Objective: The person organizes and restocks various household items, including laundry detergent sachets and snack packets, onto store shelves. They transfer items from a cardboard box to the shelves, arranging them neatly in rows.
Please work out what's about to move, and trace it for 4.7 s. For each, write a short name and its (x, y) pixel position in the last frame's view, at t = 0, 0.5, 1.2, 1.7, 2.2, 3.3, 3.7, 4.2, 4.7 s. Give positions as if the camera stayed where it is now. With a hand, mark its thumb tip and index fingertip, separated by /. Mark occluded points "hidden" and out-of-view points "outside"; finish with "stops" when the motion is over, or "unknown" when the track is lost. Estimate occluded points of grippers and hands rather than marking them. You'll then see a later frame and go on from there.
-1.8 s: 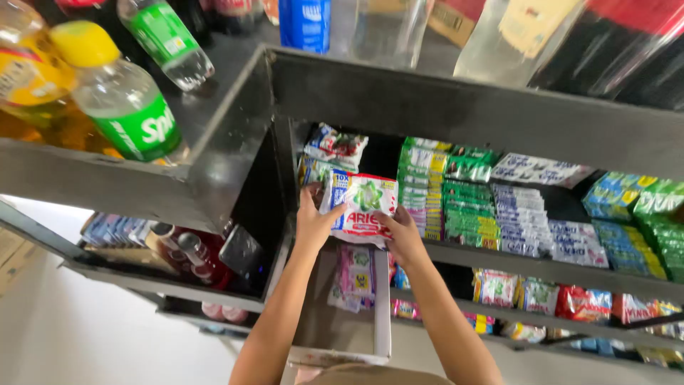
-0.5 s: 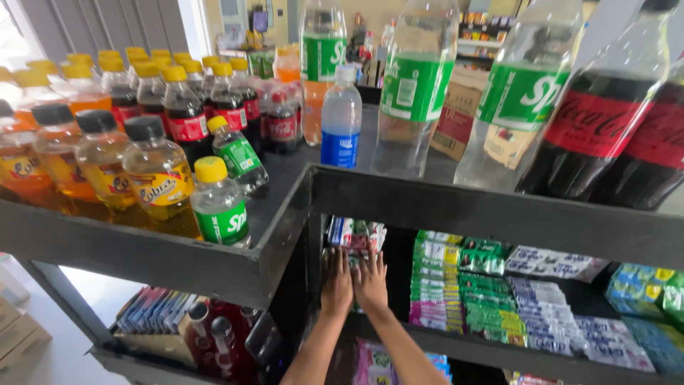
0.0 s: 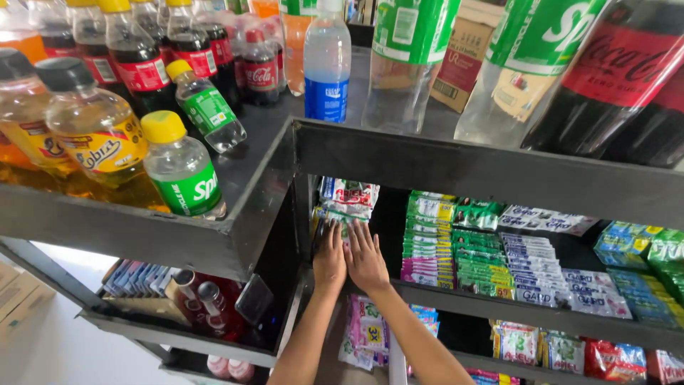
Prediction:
pink Ariel sachet bundle: (368, 324) (368, 324) (368, 324) (371, 331) (373, 331) (354, 340) (351, 341) (353, 338) (355, 343)
left hand: (341, 244)/(338, 223) (347, 355)/(337, 340) (376, 338)/(348, 332) (371, 347)/(351, 335) (378, 332)/(362, 336) (348, 354)/(333, 346) (345, 358)/(337, 356) (334, 344)/(346, 349) (337, 347)/(348, 348)
right hand: (346, 247)/(351, 224) (367, 342)/(364, 339) outside/(382, 384) (389, 382)/(386, 381) (392, 382)/(389, 381) (357, 351)/(367, 351) (353, 359)/(366, 343) (356, 360)/(364, 340) (359, 373)/(370, 351)

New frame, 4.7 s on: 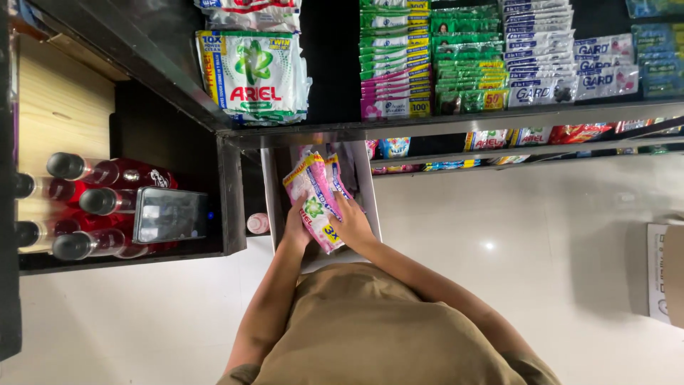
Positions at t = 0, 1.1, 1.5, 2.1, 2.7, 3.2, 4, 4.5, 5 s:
pink Ariel sachet bundle: (317, 201) (382, 220) (403, 221) (449, 238) (446, 218) (445, 187) (450, 160) (440, 143) (440, 143)
left hand: (304, 193)/(316, 188) (384, 202)/(365, 179) (399, 200)/(383, 176) (441, 251)/(443, 192) (440, 218)/(431, 183) (447, 194)/(446, 174) (435, 147)/(416, 142) (430, 180)/(424, 179) (336, 194)/(327, 191)
right hand: (330, 216)/(338, 192) (395, 211)/(386, 204) (414, 219)/(424, 195) (456, 243)/(452, 212) (445, 222)/(451, 193) (448, 199)/(458, 174) (477, 163)/(479, 160) (448, 177)/(457, 155) (394, 190)/(387, 187)

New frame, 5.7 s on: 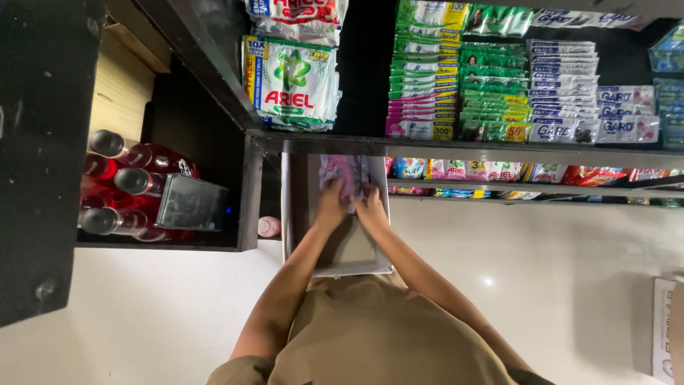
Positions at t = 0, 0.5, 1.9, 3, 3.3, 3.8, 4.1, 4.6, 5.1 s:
pink Ariel sachet bundle: (340, 176) (357, 198) (347, 210) (373, 227) (368, 237) (331, 235) (333, 227) (364, 237) (352, 244)
left hand: (346, 197)/(338, 180) (341, 190)/(340, 186) (309, 246)/(292, 230) (367, 262)/(355, 213) (349, 257)/(351, 227) (334, 235)/(334, 221) (315, 225)/(318, 197) (350, 247)/(358, 223) (352, 235)/(341, 216)
right hand: (353, 197)/(365, 184) (355, 200)/(360, 188) (389, 223)/(384, 207) (389, 241)/(382, 211) (379, 227)/(376, 213) (364, 239)/(359, 220) (370, 216)/(365, 212) (364, 221)/(360, 203) (357, 225)/(356, 212)

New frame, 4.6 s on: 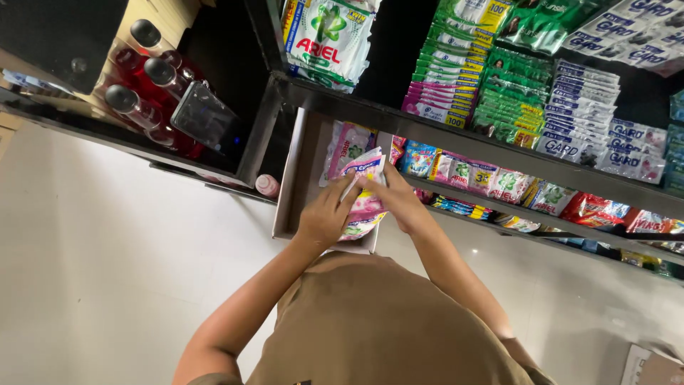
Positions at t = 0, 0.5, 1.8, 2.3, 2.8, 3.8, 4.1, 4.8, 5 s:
pink Ariel sachet bundle: (361, 196) (349, 200) (368, 216) (354, 217) (358, 211) (445, 227) (456, 256) (465, 224) (465, 214)
left hand: (346, 200)/(359, 176) (351, 189)/(344, 173) (381, 215)/(387, 191) (361, 187)/(372, 172) (329, 179)/(349, 176) (457, 231)/(449, 190) (474, 257)/(474, 237) (449, 215)/(439, 217) (458, 213)/(438, 201)
right hand: (365, 180)/(365, 165) (358, 178)/(359, 168) (382, 217)/(390, 204) (369, 143)/(380, 127) (385, 191)/(392, 175) (496, 225)/(478, 206) (519, 258)/(498, 243) (504, 231)/(510, 221) (495, 221)/(502, 210)

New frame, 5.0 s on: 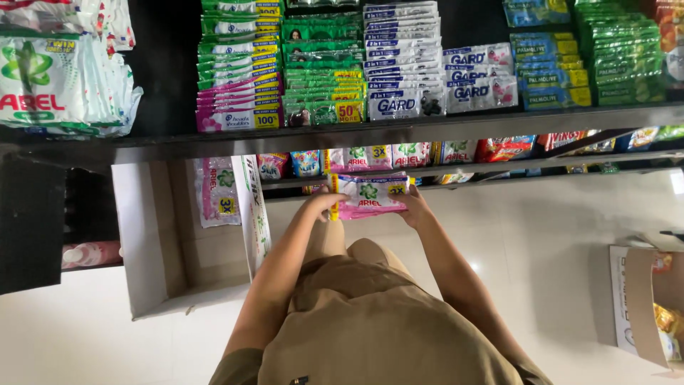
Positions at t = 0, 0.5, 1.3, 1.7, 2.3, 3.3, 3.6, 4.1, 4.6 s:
pink Ariel sachet bundle: (369, 196) (357, 165) (358, 163) (346, 157) stops
pink Ariel sachet strip: (219, 190) (219, 190) (219, 190) (219, 190) (204, 184) (184, 193) (155, 216) (79, 270) (116, 272)
left hand: (350, 200)/(333, 194) (328, 174)/(324, 161) (332, 188)/(323, 168) (245, 249)/(242, 235) (147, 294)/(145, 280) (152, 213)/(164, 214) (169, 227)/(174, 213) (27, 272)/(50, 239) (90, 281)/(71, 236)
right hand: (391, 195)/(397, 180) (385, 182)/(387, 154) (364, 191)/(365, 165) (303, 222)/(292, 204) (198, 224)/(188, 195) (186, 235)/(182, 215) (139, 286)/(118, 264) (115, 242)/(112, 229) (80, 254)/(91, 241)

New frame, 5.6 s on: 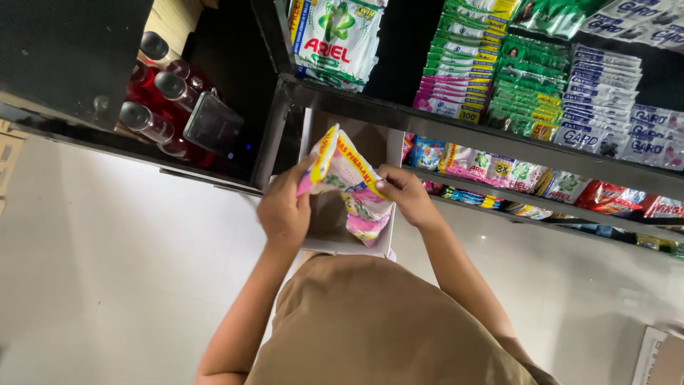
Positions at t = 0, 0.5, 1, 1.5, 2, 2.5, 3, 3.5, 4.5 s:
pink Ariel sachet strip: (347, 182) (351, 176) (344, 186) (358, 176) (371, 202) (376, 188) (368, 163) (348, 226) (394, 214)
left hand: (303, 182)/(307, 157) (343, 181)/(342, 160) (345, 182)/(330, 153) (363, 179)/(355, 148) (384, 206)/(362, 144) (389, 192)/(350, 155) (394, 182)/(365, 134) (294, 252)/(280, 179) (377, 199)/(382, 152)
right hand: (376, 184)/(381, 192) (346, 175)/(353, 168) (360, 181)/(358, 170) (382, 182)/(381, 177) (411, 179)/(409, 192) (416, 172)/(413, 180) (391, 170)/(391, 144) (442, 193)/(441, 188) (380, 154)/(395, 148)

